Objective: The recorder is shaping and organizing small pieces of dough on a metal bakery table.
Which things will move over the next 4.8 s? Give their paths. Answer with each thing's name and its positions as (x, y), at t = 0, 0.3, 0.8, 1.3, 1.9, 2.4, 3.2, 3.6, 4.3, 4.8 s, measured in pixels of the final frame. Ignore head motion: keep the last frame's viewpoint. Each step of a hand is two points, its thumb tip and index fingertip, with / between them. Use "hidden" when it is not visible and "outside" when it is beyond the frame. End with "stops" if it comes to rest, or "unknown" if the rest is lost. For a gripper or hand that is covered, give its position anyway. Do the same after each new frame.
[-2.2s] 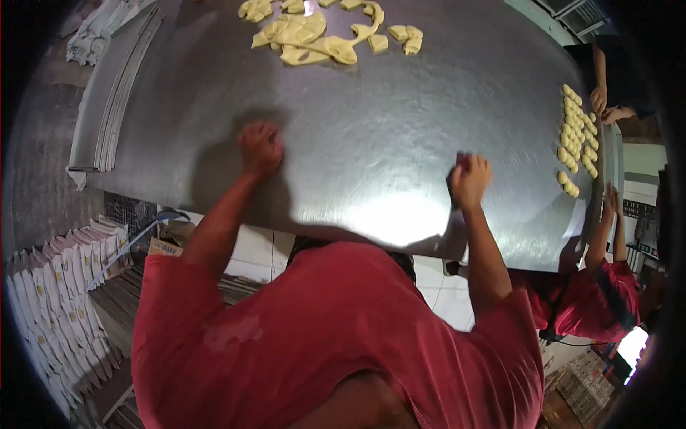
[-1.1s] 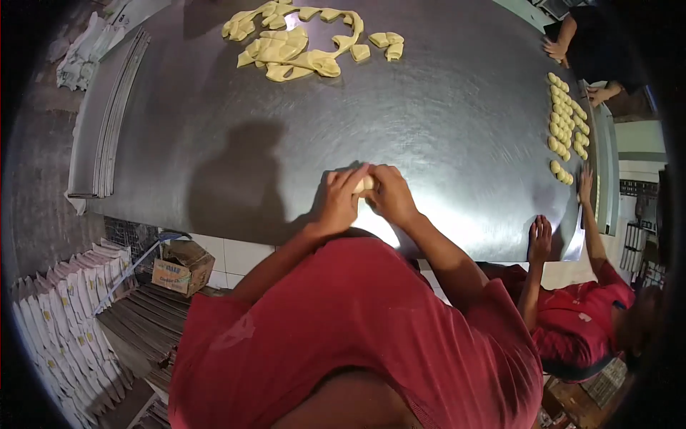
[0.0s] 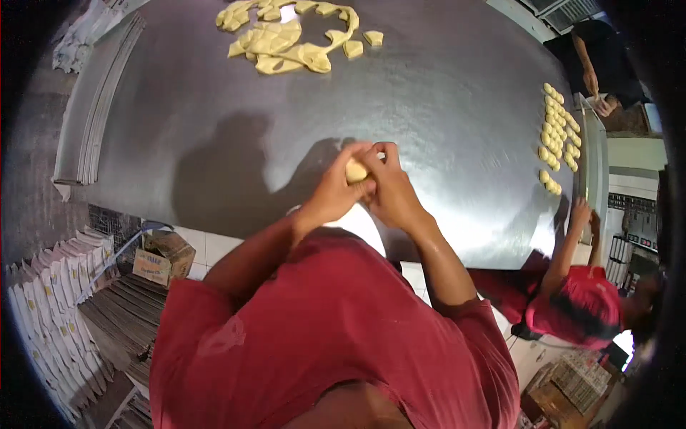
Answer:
dough ball: (339, 176) (339, 176) (339, 176) (339, 176) (339, 176) (339, 176) (351, 167) (527, 153) (532, 151) (532, 151)
dough ball: (357, 177) (357, 177) (357, 177) (357, 177) (357, 177) (357, 177) (498, 158) (535, 156) stops
small dough piece: (356, 171) (371, 211) (419, 206) hidden hidden (416, 217) hidden hidden hidden hidden
small dough piece: hidden (302, 195) hidden hidden hidden (260, 189) (340, 161) (511, 150) (521, 141) (521, 141)
small dough piece: (374, 39) (374, 39) (374, 39) (374, 39) (374, 39) (374, 39) (374, 39) (374, 39) (374, 39) (342, 101)
left hand: (369, 176)/(367, 152) (303, 194)/(300, 182) (286, 162)/(279, 158) (290, 153)/(289, 149) (268, 179)/(268, 176) (270, 189)/(267, 177) (284, 178)/(278, 154) (280, 180)/(275, 155) (294, 182)/(285, 158) (305, 152)/(296, 135)
right hand: (373, 181)/(365, 160) (387, 214)/(385, 204) (420, 172)/(431, 169) (413, 168)/(416, 164) (418, 198)/(415, 193) (411, 201)/(413, 192) (338, 168)/(336, 153) (527, 145)/(520, 149) (378, 60)/(390, 45) (329, 116)/(351, 104)

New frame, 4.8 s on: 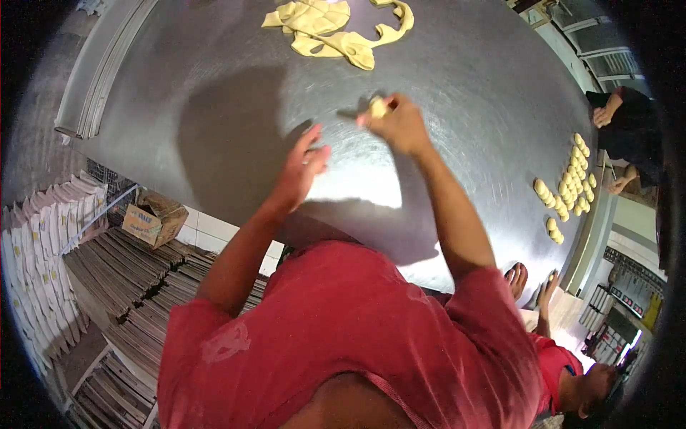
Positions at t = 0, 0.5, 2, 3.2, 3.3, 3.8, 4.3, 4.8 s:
small dough piece: (378, 107) (393, 217) hidden (374, 201) stops
small dough piece: hidden (325, 177) hidden (359, 186) stops
small dough piece: hidden hidden (362, 52) (362, 52) (362, 52) (374, 117) (429, 214) (437, 237)
small dough wedge: hidden hidden hidden hidden hidden hidden (397, 185) (290, 118)
left hand: (327, 153)/(319, 131) (333, 179)/(329, 172) (314, 174)/(319, 174) (296, 179)/(297, 149) (291, 175)/(292, 149) (291, 177)/(293, 157) (406, 208)/(417, 192) (367, 167)/(381, 135)
right hand: (360, 119)/(384, 110) (382, 217)/(394, 207) (431, 206)/(432, 201) (384, 143)/(400, 118) (375, 94)/(391, 72) (389, 133)/(399, 132) (424, 213)/(429, 200) (427, 232)/(436, 214)

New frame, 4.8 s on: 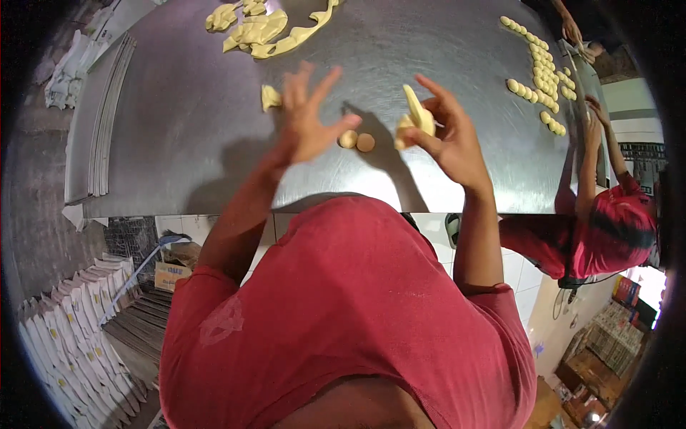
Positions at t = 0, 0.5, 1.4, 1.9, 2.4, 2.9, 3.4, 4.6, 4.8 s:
small dough piece: (416, 120) (381, 131) hidden hidden hidden (392, 148) hidden hidden hidden
small dough wedge: (270, 98) (270, 98) (270, 98) (270, 98) (270, 98) (270, 98) (275, 95) (276, 149) (276, 158)
small dough piece: hidden (339, 135) hidden hidden hidden (293, 138) (334, 133) (514, 86) (514, 86)
left hand: (340, 107)/(336, 73) (333, 136)/(336, 127) (248, 165)/(248, 161) (237, 143)/(235, 141) (240, 135)/(237, 131) (299, 149)/(298, 134) (292, 122)/(277, 98) (280, 150)/(275, 141) (279, 158)/(276, 151)
right hand: (411, 130)/(410, 110) (391, 130)/(389, 120) (453, 160)/(453, 155) (453, 140)/(454, 136) (443, 126)/(442, 123) (395, 153)/(403, 135) (332, 140)/(331, 126) (340, 37)/(329, 20) (322, 31)/(316, 22)

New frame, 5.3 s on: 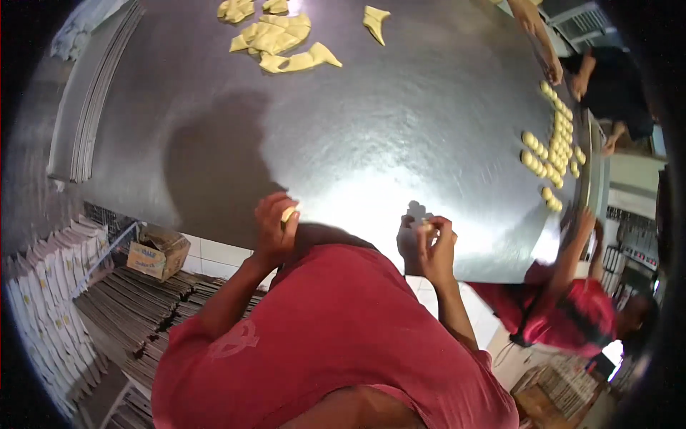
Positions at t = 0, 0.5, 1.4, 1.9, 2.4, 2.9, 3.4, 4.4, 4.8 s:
small dough wedge: (288, 213) hidden hidden (338, 195) (336, 190) stops
small dough piece: (429, 227) hidden hidden (348, 194) (353, 191) stops
small dough piece: (324, 55) (324, 55) (324, 55) (324, 55) (307, 63) (386, 165) (370, 210) hidden hidden
left hand: (292, 216)/(293, 204) (314, 201)/(313, 198) (278, 165)/(278, 157) (336, 205)/(336, 171) (277, 191)/(274, 169) (308, 185)/(307, 166) (351, 209)/(355, 189) (260, 178)/(259, 174) (250, 174)/(251, 173)
right hand: (419, 231)/(425, 220) (403, 196)/(405, 194) (410, 186)/(411, 181) (354, 198)/(363, 173) (302, 71)/(312, 50) (377, 175)/(391, 155) (363, 218)/(371, 197) (448, 206)/(451, 199) (449, 208)/(448, 203)

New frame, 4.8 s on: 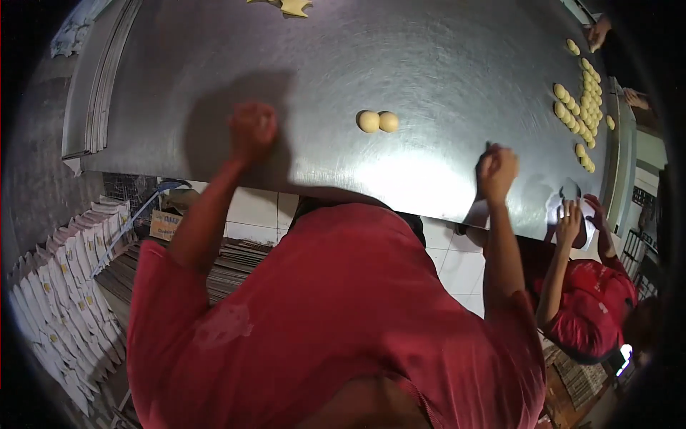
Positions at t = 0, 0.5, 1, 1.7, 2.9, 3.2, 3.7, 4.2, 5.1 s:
small dough piece: (388, 121) (388, 121) (507, 96) (581, 93) hidden hidden hidden hidden hidden
small dough piece: hidden (464, 161) (372, 120) hidden hidden hidden hidden hidden hidden
small dough piece: hidden (285, 133) (355, 117) (559, 77) hidden hidden hidden hidden hidden
small dough piece: hidden hidden hidden (290, 7) (297, 3) (341, 104) (463, 140) hidden hidden
left hand: (274, 114)/(275, 112) (296, 135)/(292, 122) (330, 115)/(319, 91) (293, 119)/(287, 101) (320, 119)/(309, 99) (331, 116)/(329, 95) (323, 127)/(325, 112) (325, 119)/(327, 117) (294, 90)/(294, 91)
right hand: (486, 151)/(485, 145) (458, 163)/(463, 148) (372, 138)/(362, 103) (573, 83)/(569, 85) (309, 16)/(320, 10) (345, 104)/(353, 98) (453, 132)/(454, 127) (451, 122)/(456, 116) (471, 129)/(472, 122)

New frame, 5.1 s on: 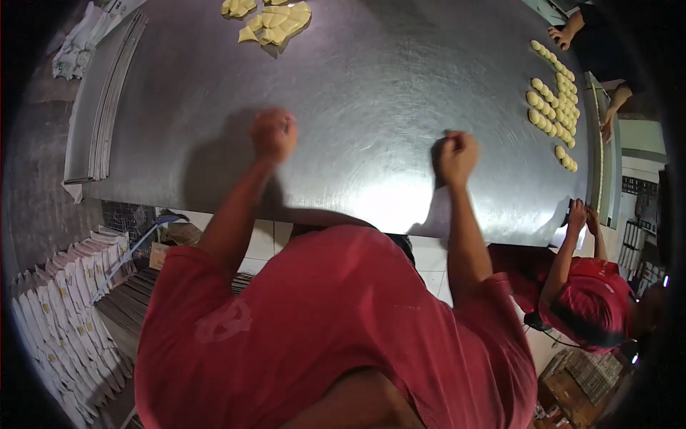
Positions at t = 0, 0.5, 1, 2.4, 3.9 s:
left hand: (286, 128)/(286, 128) (286, 144)/(282, 134) (354, 159)/(353, 122) (273, 187)/(269, 180) (273, 164)/(269, 148)
right hand: (449, 151)/(450, 144) (446, 159)/(447, 152) (373, 164)/(380, 133) (438, 199)/(440, 191) (438, 178)/(441, 164)

